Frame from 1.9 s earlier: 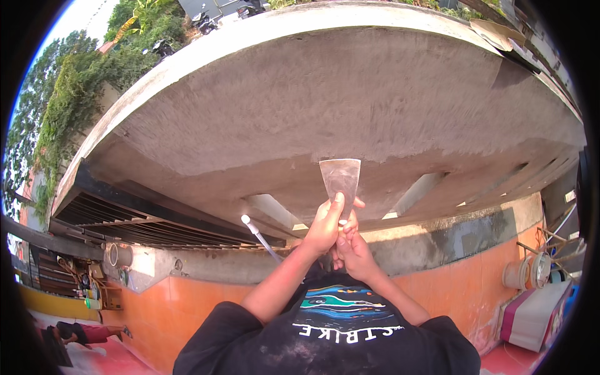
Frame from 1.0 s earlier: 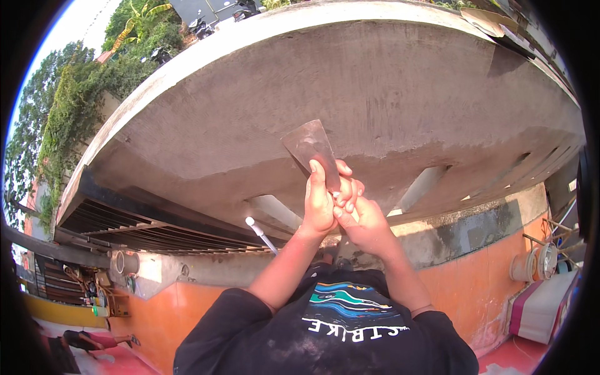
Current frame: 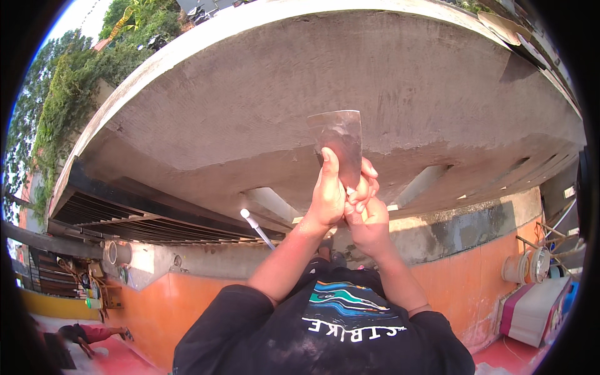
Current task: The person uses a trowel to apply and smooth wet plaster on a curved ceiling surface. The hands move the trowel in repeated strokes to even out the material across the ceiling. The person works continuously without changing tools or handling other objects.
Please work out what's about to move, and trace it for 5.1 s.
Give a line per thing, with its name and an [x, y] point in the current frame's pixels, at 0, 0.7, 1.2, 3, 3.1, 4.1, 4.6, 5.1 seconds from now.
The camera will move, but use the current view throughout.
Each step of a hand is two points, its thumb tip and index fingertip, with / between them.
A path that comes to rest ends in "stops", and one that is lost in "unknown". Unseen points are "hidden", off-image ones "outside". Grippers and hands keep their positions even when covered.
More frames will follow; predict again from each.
metal putty scraper: [342, 149] [343, 177] [355, 157] [352, 158] [354, 146] [352, 138] [349, 178] [346, 177]
left hand: [314, 150]/[368, 176] [330, 177]/[360, 201] [338, 155]/[377, 184] [335, 155]/[369, 186] [335, 149]/[370, 181] [330, 140]/[373, 177] [338, 175]/[363, 202] [334, 177]/[358, 206]
right hand: [348, 204]/[348, 210] [340, 223]/[337, 230] [352, 207]/[347, 217] [342, 211]/[338, 223] [344, 206]/[339, 217] [348, 202]/[346, 213] [345, 221]/[342, 231] [339, 224]/[331, 235]

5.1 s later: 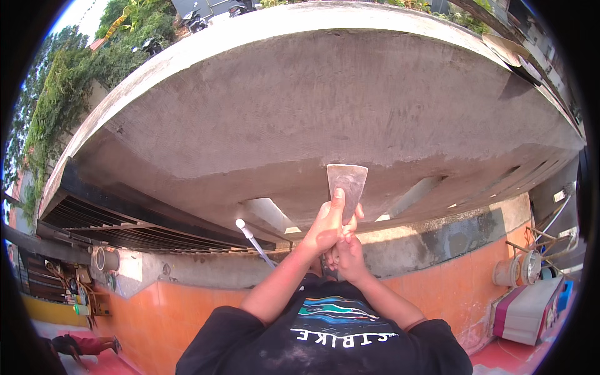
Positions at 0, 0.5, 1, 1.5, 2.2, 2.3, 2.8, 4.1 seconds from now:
metal putty scraper: [347, 188] [348, 188] [347, 170] [355, 189] [362, 183] [354, 192] [349, 141] [352, 188]
left hand: [337, 189]/[359, 218] [336, 188]/[360, 216] [333, 168]/[374, 192] [344, 193]/[372, 201] [348, 185]/[375, 201] [345, 193]/[369, 208] [335, 154]/[368, 172] [343, 193]/[365, 202]
right hand: [339, 235]/[331, 246] [340, 234]/[333, 246] [356, 218]/[356, 219] [356, 233]/[347, 247] [355, 230]/[347, 240] [350, 237]/[343, 244] [345, 204]/[340, 211] [351, 231]/[341, 243]

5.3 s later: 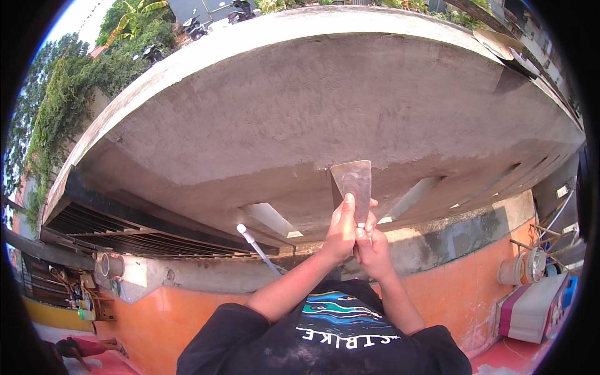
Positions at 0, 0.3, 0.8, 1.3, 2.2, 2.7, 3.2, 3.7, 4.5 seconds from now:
metal putty scraper: [355, 188] [323, 164] [351, 197] [364, 172] [360, 178] [342, 179] [355, 194] [380, 167] [360, 163]
left hand: [346, 195]/[372, 204] [315, 176]/[349, 184] [343, 197]/[365, 213] [349, 180]/[379, 194] [350, 179]/[378, 194] [333, 179]/[367, 192] [347, 195]/[369, 212] [364, 176]/[394, 194] [345, 174]/[379, 191]
right hand: [358, 232]/[352, 241] [339, 214]/[336, 220] [347, 235]/[340, 246] [365, 221]/[360, 231] [361, 221]/[358, 233] [350, 222]/[351, 227] [354, 236]/[352, 245] [377, 219]/[380, 231] [364, 216]/[366, 225]

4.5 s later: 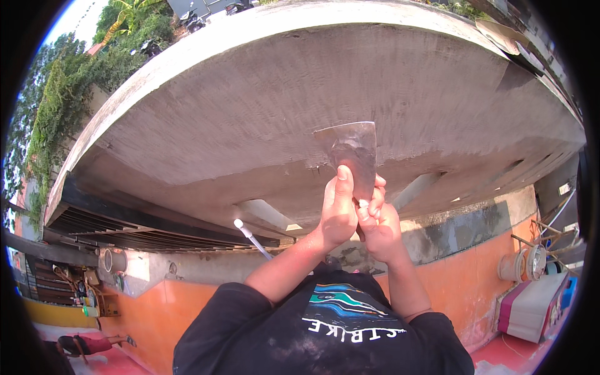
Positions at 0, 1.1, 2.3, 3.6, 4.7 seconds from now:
metal putty scraper: [353, 160] [344, 193] [345, 174] [349, 191] [342, 190]
left hand: [337, 173]/[374, 189] [337, 195]/[357, 215] [334, 173]/[359, 195] [341, 195]/[362, 215] [335, 191]/[356, 212]
right hand: [358, 215]/[361, 224] [342, 237]/[335, 241] [344, 216]/[332, 225] [347, 234]/[341, 245] [343, 230]/[335, 242]

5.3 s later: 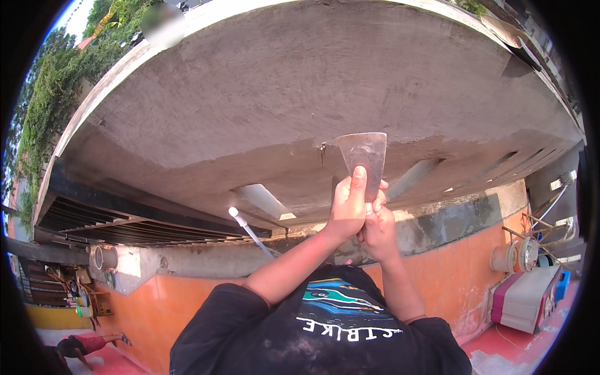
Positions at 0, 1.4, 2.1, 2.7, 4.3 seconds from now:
metal putty scraper: [366, 164] [345, 176] [352, 178] [372, 154] [349, 183]
left hand: [354, 168]/[378, 188] [340, 183]/[357, 200] [349, 186]/[363, 207] [367, 164]/[383, 186] [348, 187]/[359, 210]
right hand: [366, 206]/[362, 223] [342, 213]/[338, 221] [353, 215]/[344, 225] [367, 196]/[354, 202] [350, 225]/[337, 230]

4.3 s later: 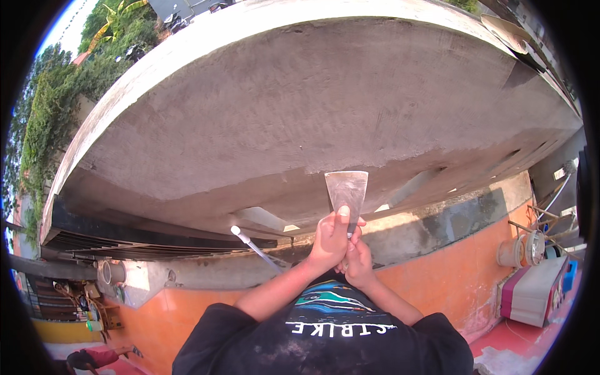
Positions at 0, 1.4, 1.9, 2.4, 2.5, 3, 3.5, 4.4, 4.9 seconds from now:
metal putty scraper: [348, 198] [354, 197] [345, 168] [351, 196] [348, 192] [364, 170] [362, 146] [346, 181] [348, 195]
left hand: [345, 205]/[359, 225] [353, 204]/[369, 224] [344, 177]/[363, 197] [348, 205]/[364, 224] [346, 201]/[361, 220] [359, 180]/[379, 203] [352, 166]/[374, 192] [343, 188]/[360, 208] [346, 200]/[360, 223]
right hand: [349, 241]/[338, 245] [359, 236]/[348, 243] [344, 212]/[338, 223] [352, 236]/[343, 246] [350, 232]/[341, 243] [361, 217]/[350, 231] [360, 205]/[350, 219] [348, 221]/[339, 232] [348, 233]/[336, 243]

